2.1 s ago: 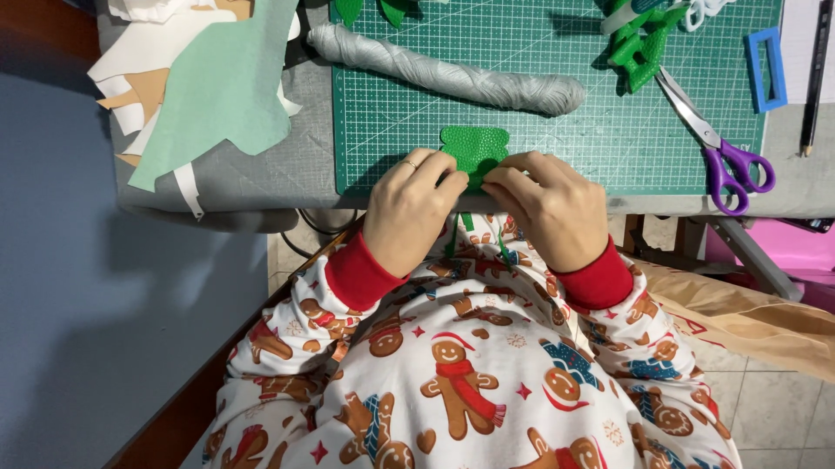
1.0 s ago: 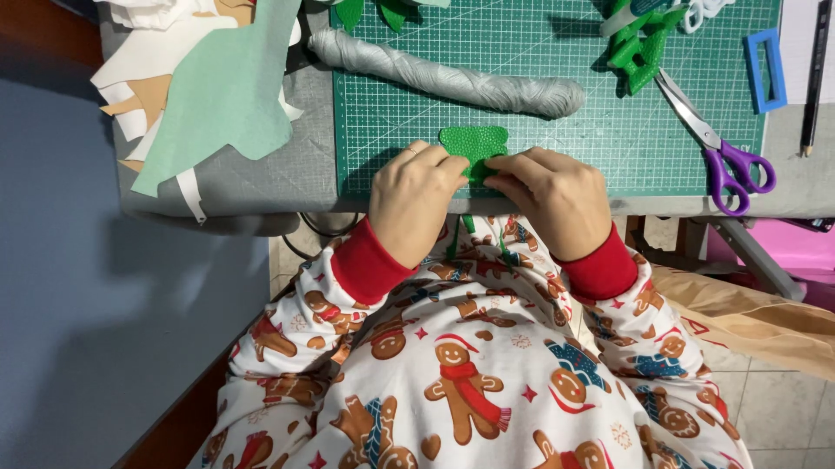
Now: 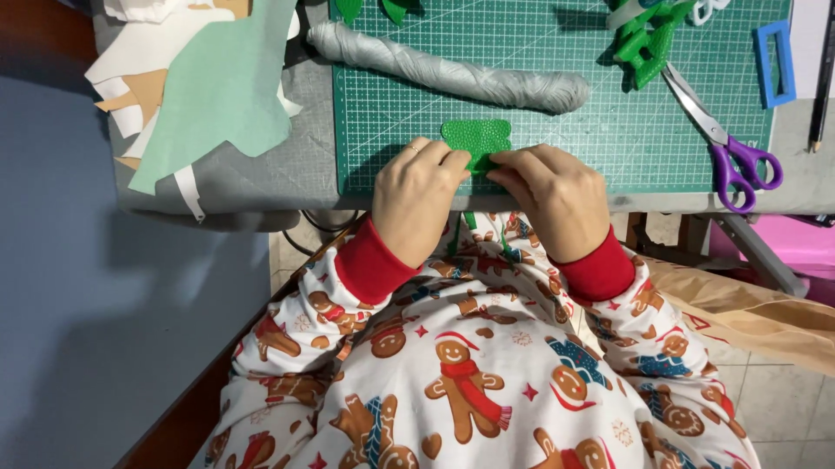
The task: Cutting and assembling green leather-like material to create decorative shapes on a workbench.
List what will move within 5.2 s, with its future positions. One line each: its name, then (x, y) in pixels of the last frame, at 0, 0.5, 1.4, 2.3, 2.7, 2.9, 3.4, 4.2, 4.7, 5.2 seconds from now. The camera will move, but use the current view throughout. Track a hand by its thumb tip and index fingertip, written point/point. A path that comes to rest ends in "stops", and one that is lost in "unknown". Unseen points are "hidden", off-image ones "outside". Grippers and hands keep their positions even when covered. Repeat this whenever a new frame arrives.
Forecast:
green leather bow piece: (476, 145) (480, 142) (478, 143) (481, 156) (482, 157) (478, 160) (478, 159) (486, 158) (474, 156) (539, 155)
left hand: (467, 173)/(463, 160) (467, 160)/(460, 156) (466, 160)/(463, 147) (468, 159)/(461, 162) (471, 164)/(466, 164) (466, 168)/(465, 158) (465, 169)/(468, 150) (479, 151)/(473, 150) (465, 158)/(466, 154) (518, 171)/(532, 160)
right hand: (497, 172)/(498, 157) (496, 160)/(499, 150) (499, 158)/(502, 144) (497, 168)/(500, 161) (502, 164)/(504, 162) (501, 168)/(503, 158) (497, 167)/(499, 151) (519, 149)/(524, 137) (535, 145)/(545, 136) (620, 128)/(614, 134)

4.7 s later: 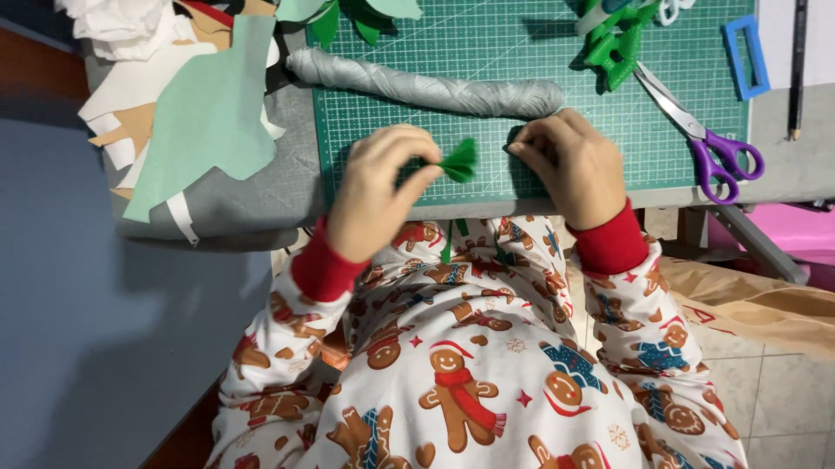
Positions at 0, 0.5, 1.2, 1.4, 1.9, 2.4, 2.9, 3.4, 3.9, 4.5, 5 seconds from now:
green leather bow piece: (451, 163) (515, 159) (482, 104) (493, 112) (509, 111) (522, 148) (528, 155) (536, 180) (528, 159) (530, 167) (528, 149)
left hand: (444, 166)/(444, 162) (496, 175)/(508, 164) (464, 116)/(459, 109) (475, 122)/(470, 114) (490, 120)/(483, 112) (508, 133)/(506, 129) (519, 142)/(515, 134) (509, 166)/(515, 154) (507, 156)/(511, 145) (507, 161)/(506, 153) (507, 146)/(510, 138)
right hand: (516, 147)/(524, 137) (594, 127)/(589, 133) (616, 251)/(617, 233) (655, 255)/(687, 216) (508, 142)/(511, 143) (524, 101)/(545, 104) (545, 132)/(540, 118) (532, 120)/(538, 113) (518, 188)/(529, 180) (530, 103)/(552, 108) (526, 155)/(538, 161)

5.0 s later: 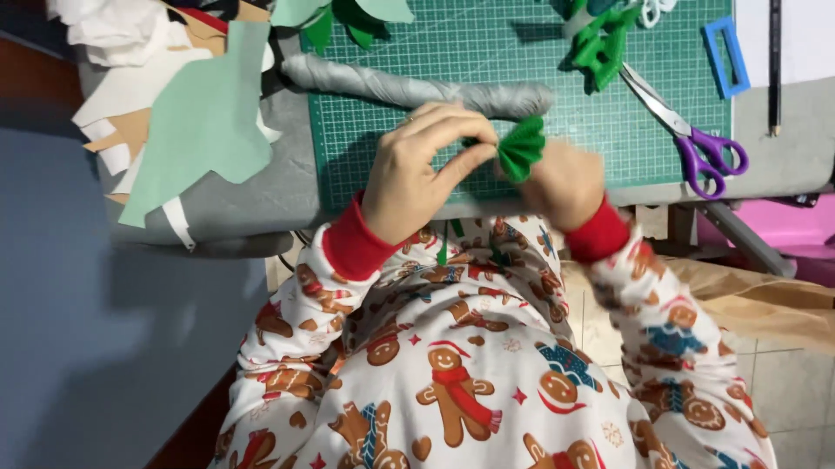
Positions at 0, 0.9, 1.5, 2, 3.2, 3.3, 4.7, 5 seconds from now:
green leather bow piece: (514, 149) (523, 156) (520, 165) (494, 110) (492, 173) (488, 177) (480, 165) (482, 160)
left hand: (494, 147)/(496, 139) (501, 150)/(503, 147) (501, 150)/(503, 146) (479, 117)/(481, 113) (488, 169)/(486, 170) (483, 161)/(484, 165) (479, 163)/(487, 164) (474, 166)/(484, 167)
right hand: (515, 154)/(526, 159) (520, 143)/(516, 140) (515, 118)/(521, 114) (532, 170)/(532, 163) (498, 164)/(501, 159) (494, 170)/(498, 166) (499, 176)/(500, 169) (502, 163)/(504, 157)

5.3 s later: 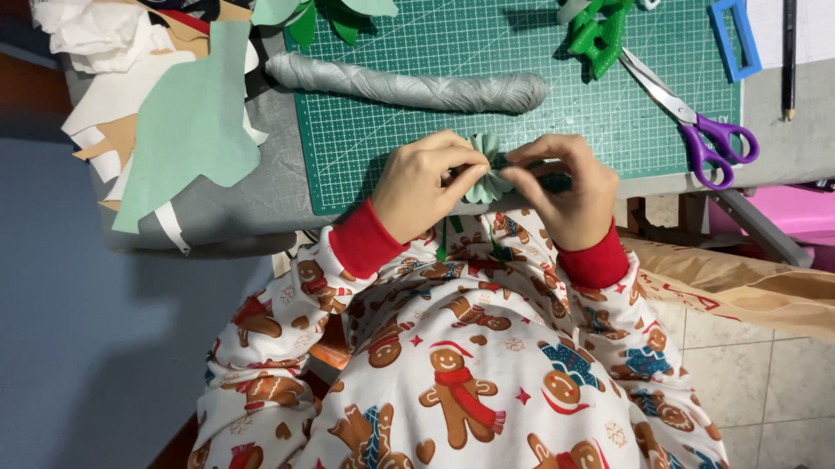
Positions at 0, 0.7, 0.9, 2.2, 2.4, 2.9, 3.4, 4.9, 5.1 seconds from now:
left hand: (478, 165)/(486, 165) (476, 161)/(479, 163) (477, 159)/(480, 160) (470, 161)/(475, 165) (459, 151)/(454, 164) (468, 161)/(464, 168) (476, 167)/(482, 168) (470, 162)/(472, 165) (471, 160)/(472, 164)
right hand: (504, 164)/(527, 149) (495, 158)/(488, 158) (494, 158)/(490, 157) (495, 167)/(503, 168) (499, 172)/(509, 174) (494, 181)/(496, 181) (499, 171)/(500, 164) (486, 163)/(483, 160) (489, 164)/(484, 159)

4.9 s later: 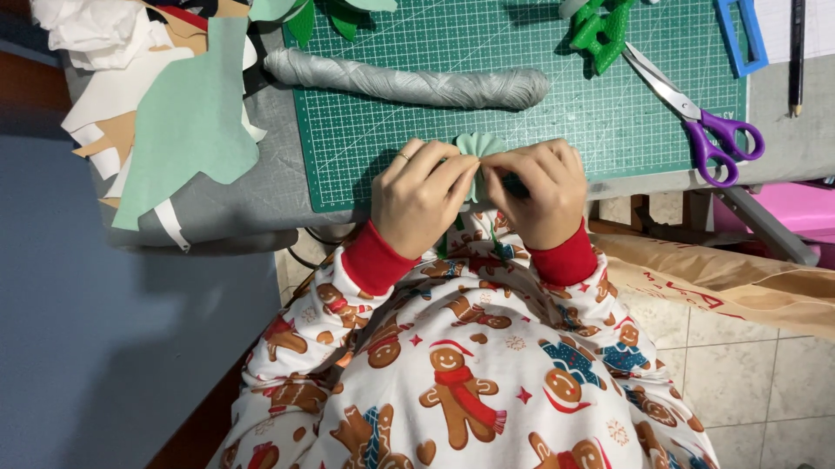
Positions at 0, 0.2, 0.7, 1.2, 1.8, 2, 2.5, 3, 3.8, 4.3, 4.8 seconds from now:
left hand: (472, 161)/(474, 164) (473, 158)/(474, 162) (469, 164)/(471, 166) (470, 165)/(475, 166) (469, 166)/(474, 163) (467, 166)/(474, 162) (468, 163)/(474, 162) (469, 163)/(473, 164) (468, 162)/(473, 163) (460, 154)/(457, 166) (488, 165)/(491, 169)
right hand: (489, 161)/(485, 158) (492, 162)/(486, 157) (491, 160)/(498, 153) (482, 166)/(492, 163) (489, 164)/(495, 164) (490, 165)/(496, 165) (487, 167)/(491, 166) (482, 164)/(482, 160) (507, 164)/(498, 167) (517, 180)/(516, 186) (509, 176)/(505, 170)

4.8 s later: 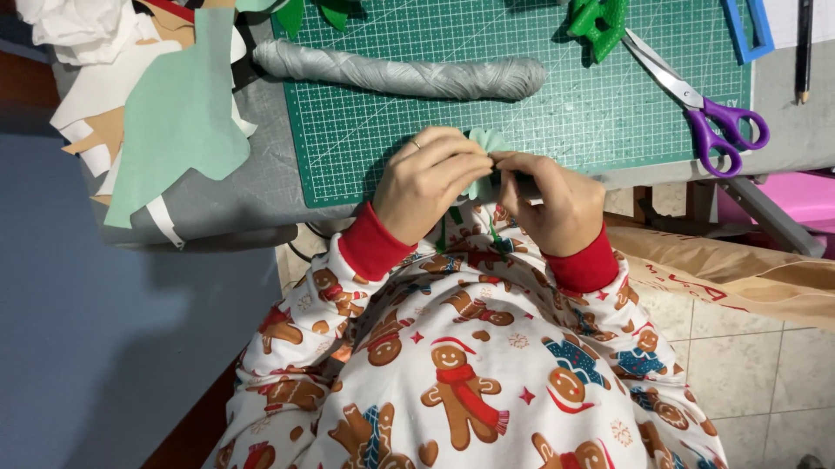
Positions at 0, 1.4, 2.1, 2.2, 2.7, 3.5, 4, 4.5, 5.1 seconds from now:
green leather bow piece: (487, 160) (485, 169) (477, 172) (479, 172) (479, 171) (479, 186) (475, 180) (481, 168) (490, 169)
purple-handled scissors: (697, 103) (590, 201) (575, 193) (575, 192) (607, 183) (721, 141) stops
left hand: (484, 159)/(487, 162) (474, 157)/(475, 152) (474, 157)/(473, 154) (475, 157)/(474, 155) (476, 157)/(476, 151) (474, 150)/(483, 149) (370, 139)/(366, 108) (477, 202)/(476, 176) (458, 164)/(454, 136)
right hand: (506, 170)/(501, 164) (598, 216)/(626, 183) (590, 210)/(596, 167) (593, 209)/(596, 167) (626, 194)/(633, 165) (496, 171)/(508, 153) (614, 242)/(616, 231) (550, 190)/(551, 168) (523, 174)/(530, 155)

